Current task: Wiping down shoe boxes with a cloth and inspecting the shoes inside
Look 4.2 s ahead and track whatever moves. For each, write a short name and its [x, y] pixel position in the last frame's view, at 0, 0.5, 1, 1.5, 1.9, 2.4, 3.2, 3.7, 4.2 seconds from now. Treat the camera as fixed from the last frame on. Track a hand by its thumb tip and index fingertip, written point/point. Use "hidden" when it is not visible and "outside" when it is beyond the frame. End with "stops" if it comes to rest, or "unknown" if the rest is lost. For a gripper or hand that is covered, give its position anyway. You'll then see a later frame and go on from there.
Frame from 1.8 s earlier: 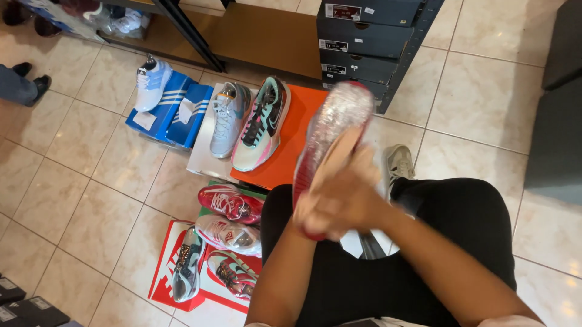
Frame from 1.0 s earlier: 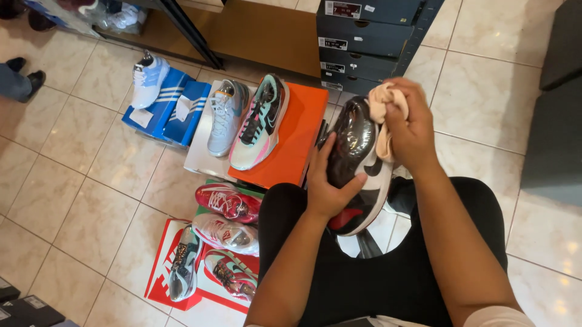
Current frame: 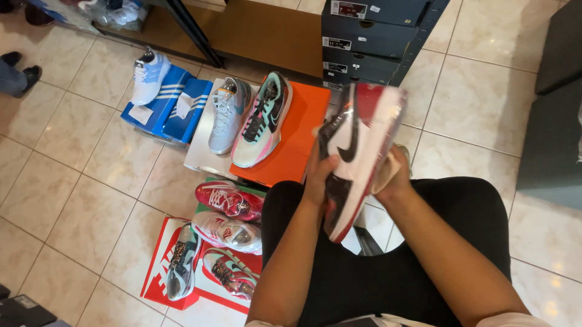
red, black and white sneaker: [360, 156] [361, 168] [376, 145] [360, 111] [355, 146] [322, 117] [338, 129] [336, 134] [366, 136]
beige cloth: [389, 171] [424, 161] [401, 174] [345, 134] [374, 73] [362, 77] [367, 187] [356, 71] [398, 185]
left hand: [336, 158]/[329, 133] [373, 173]/[346, 127] [332, 145]/[315, 119] [336, 146]/[333, 130] [346, 163]/[340, 131] [345, 153]/[317, 121] [337, 146]/[319, 124] [355, 165]/[323, 126] [334, 154]/[331, 121]
right hand: [390, 132]/[369, 131] [377, 137]/[384, 104] [406, 139]/[386, 130] [350, 192]/[338, 164] [378, 81]/[370, 61] [339, 135]/[348, 101] [377, 138]/[378, 123] [342, 111]/[336, 79] [386, 138]/[386, 114]

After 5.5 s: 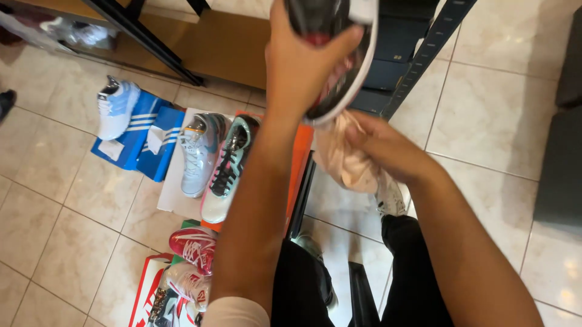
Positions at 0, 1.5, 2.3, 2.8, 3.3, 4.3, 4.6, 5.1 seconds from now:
beige cloth: [346, 156] [373, 82] [365, 80] [362, 74] [312, 166] [263, 147] [286, 165] [287, 189]
mint, pink and black sneaker: [227, 171] [227, 171] [227, 171] [227, 171] [227, 171] [242, 167] [253, 161] [253, 169]
left hand: [353, 39]/[311, 10] [349, 14]/[340, 10] [337, 15]/[331, 8] unknown
right hand: [349, 129]/[329, 118] [375, 63]/[406, 13] [375, 50]/[405, 13] [384, 45]/[382, 26] [309, 189]/[323, 156] [269, 155]/[257, 136] [285, 164]/[288, 144] [283, 189]/[290, 169]

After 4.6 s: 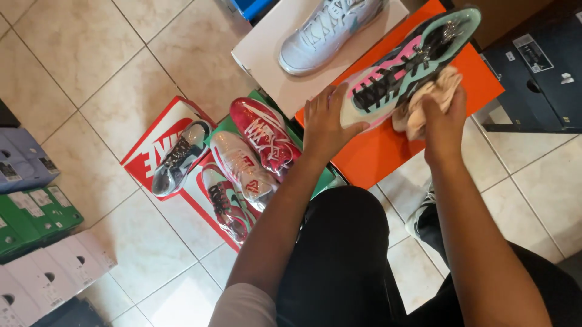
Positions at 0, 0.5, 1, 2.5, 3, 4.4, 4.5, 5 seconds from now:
beige cloth: [429, 100] [405, 126] [569, 151] [412, 150] [411, 151] [401, 157] [413, 161] outside
mint, pink and black sneaker: [405, 71] [387, 80] outside [376, 37] [352, 4] [340, 31] stops
orange Nike shoe box: [391, 127] [391, 127] [391, 127] [391, 127] [391, 127] [450, 106] [489, 111] hidden
left hand: [369, 126]/[346, 83] [384, 133]/[351, 94] [552, 221]/[509, 104] [356, 80]/[342, 31] [338, 41]/outside [357, 103]/[354, 77] [369, 103]/[360, 76] [573, 198]/[530, 154]
right hand: [430, 98]/[454, 76] [405, 125]/[421, 106] outside [403, 140]/[421, 135] [405, 144]/[420, 140] [398, 146]/[391, 151] [409, 150]/[401, 153] outside/[562, 277]

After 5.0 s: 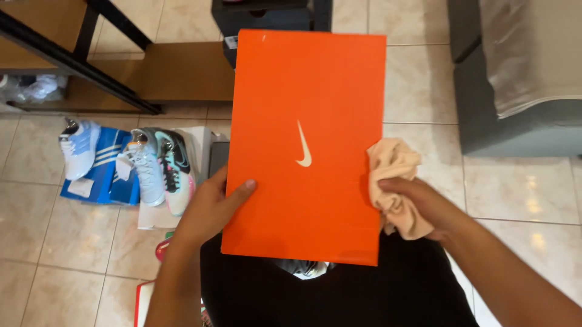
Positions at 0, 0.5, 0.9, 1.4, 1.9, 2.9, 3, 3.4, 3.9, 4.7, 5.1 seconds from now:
beige cloth: [396, 184] [491, 114] [426, 181] [421, 168] [303, 179] [396, 185] [412, 181] [419, 175] [334, 179] [306, 186] [315, 185]
orange Nike shoe box: [306, 147] [432, 75] [390, 153] [378, 164] [328, 142] stops
black Jordan shoe box: [218, 159] [218, 159] [218, 159] [218, 159] [218, 159] [345, 167] [364, 159] [389, 154] [382, 143] stops
black Jordan shoe box: hidden [266, 189] [266, 189] [266, 189] [266, 189] [266, 189] [266, 189] [266, 189] [266, 189] [279, 183] [281, 178]
left hand: [253, 179]/[246, 169] [368, 105]/[356, 78] [360, 175]/[348, 167] [342, 188]/[338, 181] [245, 226]/[228, 209] [324, 188]/[317, 184] [342, 181]/[337, 175] [367, 180]/[355, 173] [281, 191]/[270, 187] [269, 195]/[255, 195] [271, 190]/[260, 185]
right hand: [381, 181]/[376, 183] [477, 123]/[470, 114] [413, 181]/[417, 185] [413, 173]/[421, 172] [304, 188]/[310, 189] [384, 183]/[388, 189] [401, 176]/[403, 184] [402, 174]/[410, 175] [330, 184]/[331, 182] [300, 190]/[303, 196] [305, 185]/[309, 189]

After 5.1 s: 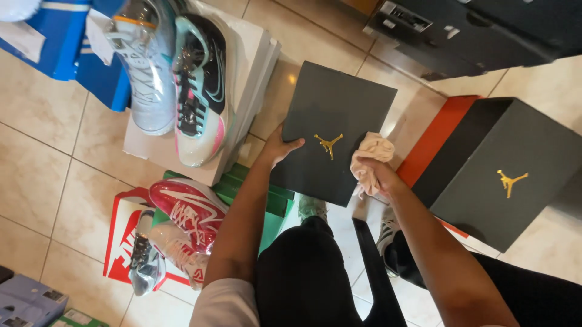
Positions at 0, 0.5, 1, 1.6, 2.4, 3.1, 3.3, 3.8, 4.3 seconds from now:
beige cloth: [371, 161] [412, 168] outside outside outside [360, 258] outside outside outside
black Jordan shoe box: [332, 136] [331, 149] outside outside outside outside outside outside outside
left hand: [310, 143]/[294, 124] [283, 135]/[265, 102] outside outside/[240, 307] outside/[263, 297] outside/[287, 323] [202, 292]/[240, 216] outside outside
right hand: [359, 157]/[359, 161] [388, 175]/[389, 163] outside outside outside [398, 300]/[376, 265] outside outside outside

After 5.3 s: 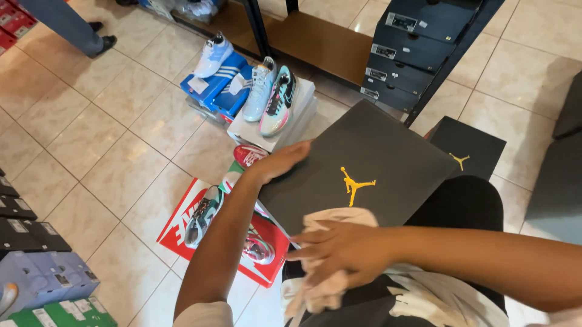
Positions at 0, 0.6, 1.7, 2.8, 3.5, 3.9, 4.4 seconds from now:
beige cloth: [327, 254] [342, 248] [372, 104] [402, 136] [396, 145] [391, 140] [387, 177]
black Jordan shoe box: [355, 186] [349, 183] [346, 187] [336, 185] [322, 181] [320, 175] [328, 170]
left hand: [306, 138]/[314, 137] [308, 156]/[298, 145] [306, 155]/[296, 154] [296, 154]/[287, 151] [289, 157]/[277, 155] [288, 152]/[276, 151] [289, 150]/[274, 147]
right hand: [330, 280]/[305, 273] [360, 261]/[328, 250] [369, 111]/[367, 102] [407, 160]/[401, 155] [369, 184]/[370, 172] [374, 165]/[367, 159] [379, 190]/[369, 202]

